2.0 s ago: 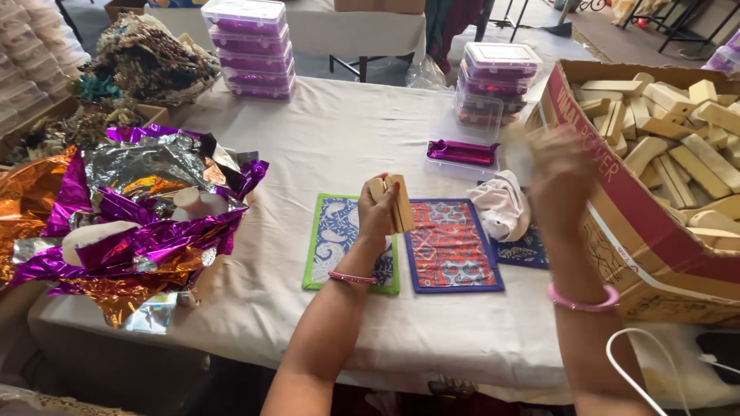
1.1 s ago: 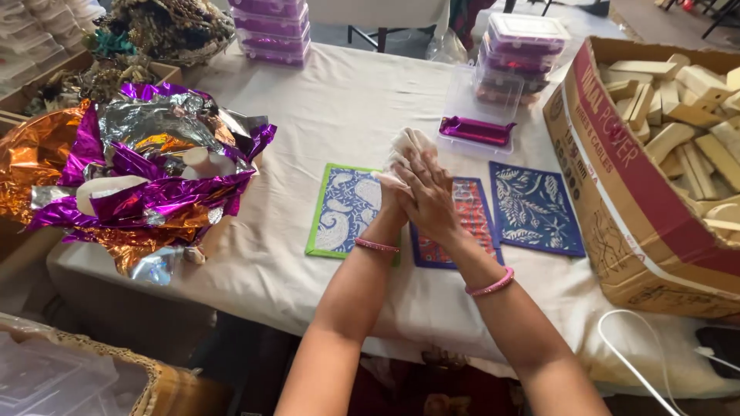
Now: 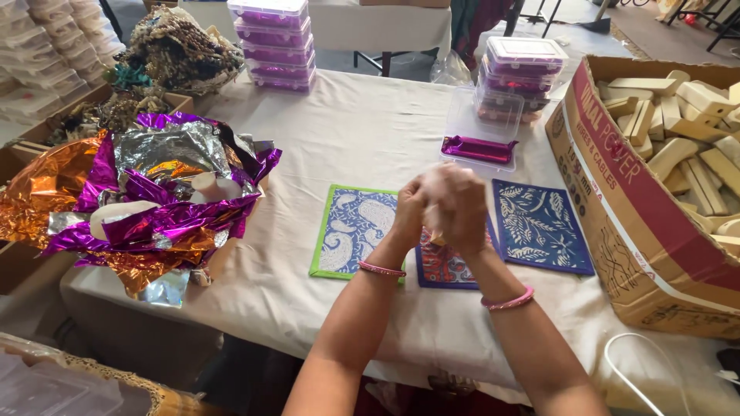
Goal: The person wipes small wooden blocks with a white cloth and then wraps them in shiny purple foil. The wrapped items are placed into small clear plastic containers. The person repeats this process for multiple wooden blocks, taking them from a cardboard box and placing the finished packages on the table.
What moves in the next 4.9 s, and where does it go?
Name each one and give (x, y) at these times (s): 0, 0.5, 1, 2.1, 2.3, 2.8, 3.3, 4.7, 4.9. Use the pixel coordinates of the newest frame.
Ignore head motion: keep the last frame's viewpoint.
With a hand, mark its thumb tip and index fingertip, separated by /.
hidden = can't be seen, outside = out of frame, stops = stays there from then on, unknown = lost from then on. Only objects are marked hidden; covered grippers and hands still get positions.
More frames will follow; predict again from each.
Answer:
white cloth: (437, 191) (473, 196) (474, 197) (447, 204) (421, 191) (439, 184) (464, 178) (436, 223) (432, 231)
small pale wooden block: hidden (446, 199) (460, 208) (438, 203) (414, 174) (428, 200) (442, 227) (388, 190) (419, 199)
left hand: (437, 184)/(446, 175) (443, 185)/(449, 177) (461, 205)/(467, 204) (429, 185)/(417, 164) (413, 185)/(411, 164) (430, 182)/(441, 170) (448, 194)/(454, 180) (377, 176)/(383, 171) (408, 179)/(416, 176)
right hand: (447, 188)/(453, 168) (480, 178)/(477, 173) (481, 182)/(478, 179) (431, 192)/(440, 181) (421, 196)/(424, 178) (439, 193)/(449, 165) (460, 180)/(464, 163) (439, 188)/(441, 175) (429, 198)/(430, 180)

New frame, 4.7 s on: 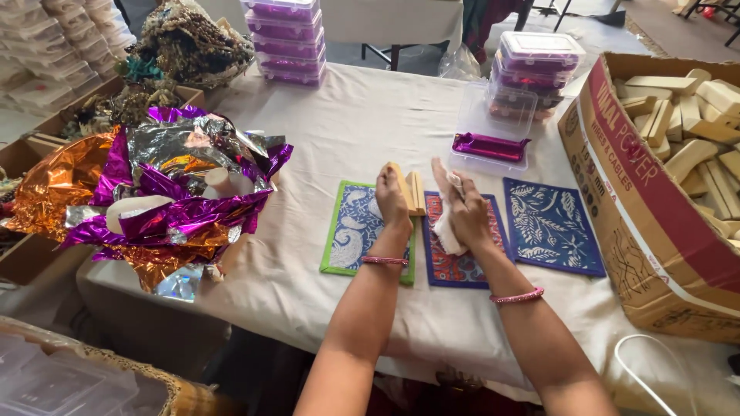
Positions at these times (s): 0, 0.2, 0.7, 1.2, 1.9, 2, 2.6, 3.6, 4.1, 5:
white cloth: (449, 220) (445, 228) (460, 212) (449, 218) (456, 219) (461, 212) (449, 217) (464, 183) (460, 204) (473, 192)
small pale wooden block: (399, 185) (429, 195) (445, 200) (408, 187) (420, 196) (422, 196) (420, 198) (440, 221) (438, 189) hidden
small pale wooden block: (416, 193) (419, 193) (426, 193) (433, 193) (440, 193) (438, 198) (443, 189) hidden hidden hidden
left hand: (388, 171)/(394, 166) (418, 175)/(427, 171) (441, 176)/(452, 171) (396, 167)/(407, 167) (412, 175)/(420, 177) (412, 177)/(421, 175) (410, 176)/(418, 177) (450, 184)/(461, 173) (443, 189)/(442, 169) (464, 212)/(460, 187)
right hand: (450, 185)/(452, 171) (441, 194)/(442, 176) (468, 177)/(468, 165) (438, 203)/(448, 185) (443, 204)/(454, 185) (446, 200)/(453, 184) (441, 205)/(456, 188) (452, 182)/(467, 153) (454, 199)/(463, 178) (481, 183)/(487, 159)

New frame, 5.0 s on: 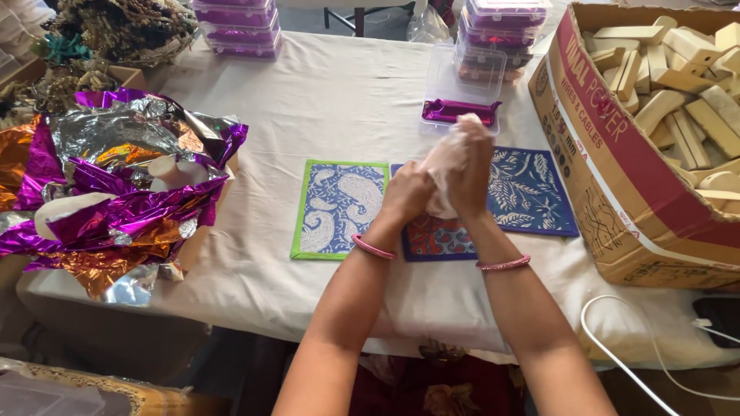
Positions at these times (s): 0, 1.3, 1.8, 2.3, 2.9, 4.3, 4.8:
white cloth: (446, 162) (418, 184) (459, 172) (455, 169) (475, 156) (433, 170) (434, 177)
small pale wooden block: hidden hidden (435, 178) (439, 183) (448, 189) hidden hidden
left hand: (440, 183)/(435, 158) (408, 159)/(427, 146) (432, 181)/(426, 166) (442, 193)/(437, 173) (452, 172)/(462, 165) (419, 157)/(439, 154) (420, 155)/(437, 147)
right hand: (454, 152)/(459, 126) (415, 169)/(426, 133) (463, 149)/(466, 144) (456, 150)/(458, 146) (461, 145)/(472, 134) (424, 156)/(447, 122) (428, 154)/(441, 129)

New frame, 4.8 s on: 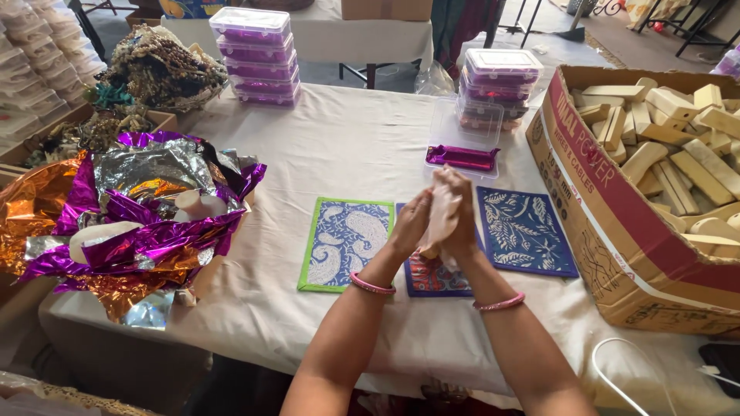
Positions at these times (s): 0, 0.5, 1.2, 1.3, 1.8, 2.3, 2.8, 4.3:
white cloth: (441, 214) (435, 214) (500, 216) (500, 216) (500, 216) (481, 223) (442, 205) (451, 218)
small pale wooden block: hidden hidden (400, 196) (401, 197) (404, 198) (407, 200) hidden (430, 219)
small pale wooden block: hidden (429, 252) (433, 243) (435, 242) (418, 197) (415, 199) hidden (431, 223)
left hand: (426, 193)/(442, 186) (428, 200)/(441, 192) (389, 189)/(402, 183) (391, 190)/(402, 183) (401, 192)/(415, 186) (397, 187)/(402, 175) (433, 202)/(449, 193) (423, 231)/(419, 175)
right hand: (434, 193)/(446, 170) (425, 205)/(434, 180) (426, 223)/(448, 203) (420, 237)/(446, 212) (423, 204)/(428, 193) (477, 214)/(496, 194) (440, 195)/(444, 167) (438, 206)/(446, 189)

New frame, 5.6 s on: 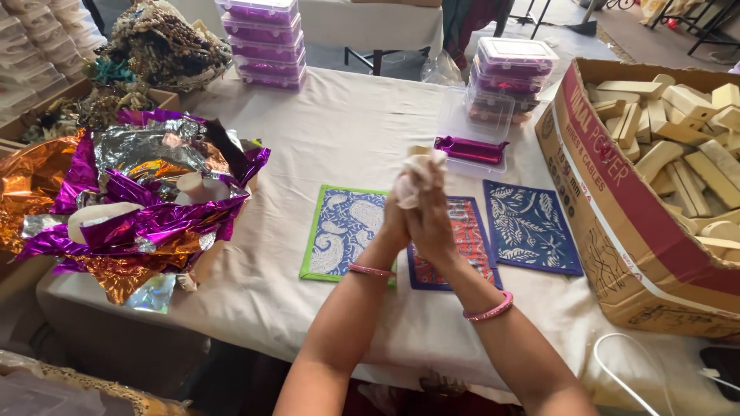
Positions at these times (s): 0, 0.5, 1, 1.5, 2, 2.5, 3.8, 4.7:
white cloth: (416, 179) (485, 197) (458, 218) (449, 206) (425, 199) (455, 228) (428, 227) (459, 207)
small pale wooden block: (417, 154) (464, 208) (426, 197) (429, 201) (431, 205) (434, 209) (398, 192) (419, 208)
small pale wooden block: hidden hidden (434, 193) hidden hidden hidden (405, 192) hidden
left hand: (407, 171)/(433, 161) (459, 218)/(460, 188) (435, 193)/(406, 164) (439, 193)/(447, 186) (417, 185)/(432, 177) (443, 218)/(433, 191) (379, 172)/(392, 164) (425, 219)/(408, 168)
right hand: (415, 196)/(429, 165) (493, 180)/(495, 173) (454, 190)/(464, 185) (443, 188)/(451, 161) (417, 202)/(416, 178) (445, 192)/(447, 183) (424, 202)/(424, 189) (428, 199)/(434, 188)

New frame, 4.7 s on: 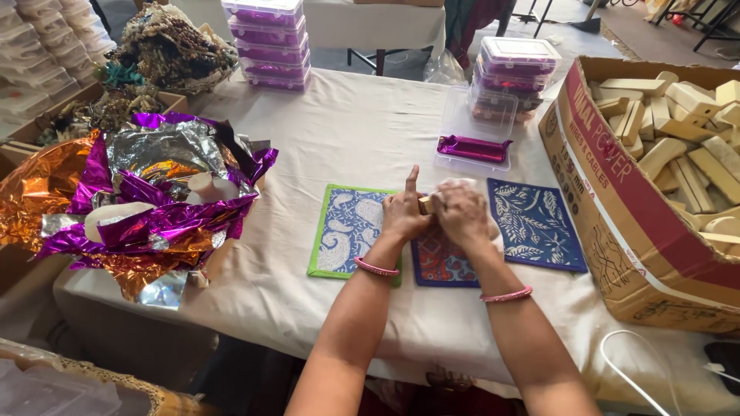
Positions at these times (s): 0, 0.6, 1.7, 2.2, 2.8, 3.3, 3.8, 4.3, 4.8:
white cloth: (465, 202) (474, 204) (468, 209) (460, 197) (476, 214) (459, 213) (469, 182) (479, 182) (453, 199)
small pale wooden block: (424, 205) (431, 205) hidden hidden (469, 204) (442, 204) (436, 186) (452, 201) (435, 207)
left hand: (431, 215)/(413, 164) (435, 213)/(413, 163) (428, 198)/(422, 162) (435, 196)/(432, 188) (464, 217)/(469, 198) (442, 213)/(435, 183) (439, 192)/(432, 181) (450, 192)/(461, 188) (449, 222)/(434, 179)
right hand: (433, 195)/(439, 184) (438, 195)/(447, 183) (427, 198)/(427, 180) (444, 186)/(442, 174) (483, 175)/(480, 181) (448, 194)/(455, 188) (459, 194)/(467, 170) (479, 179)/(481, 172) (443, 191)/(447, 181)

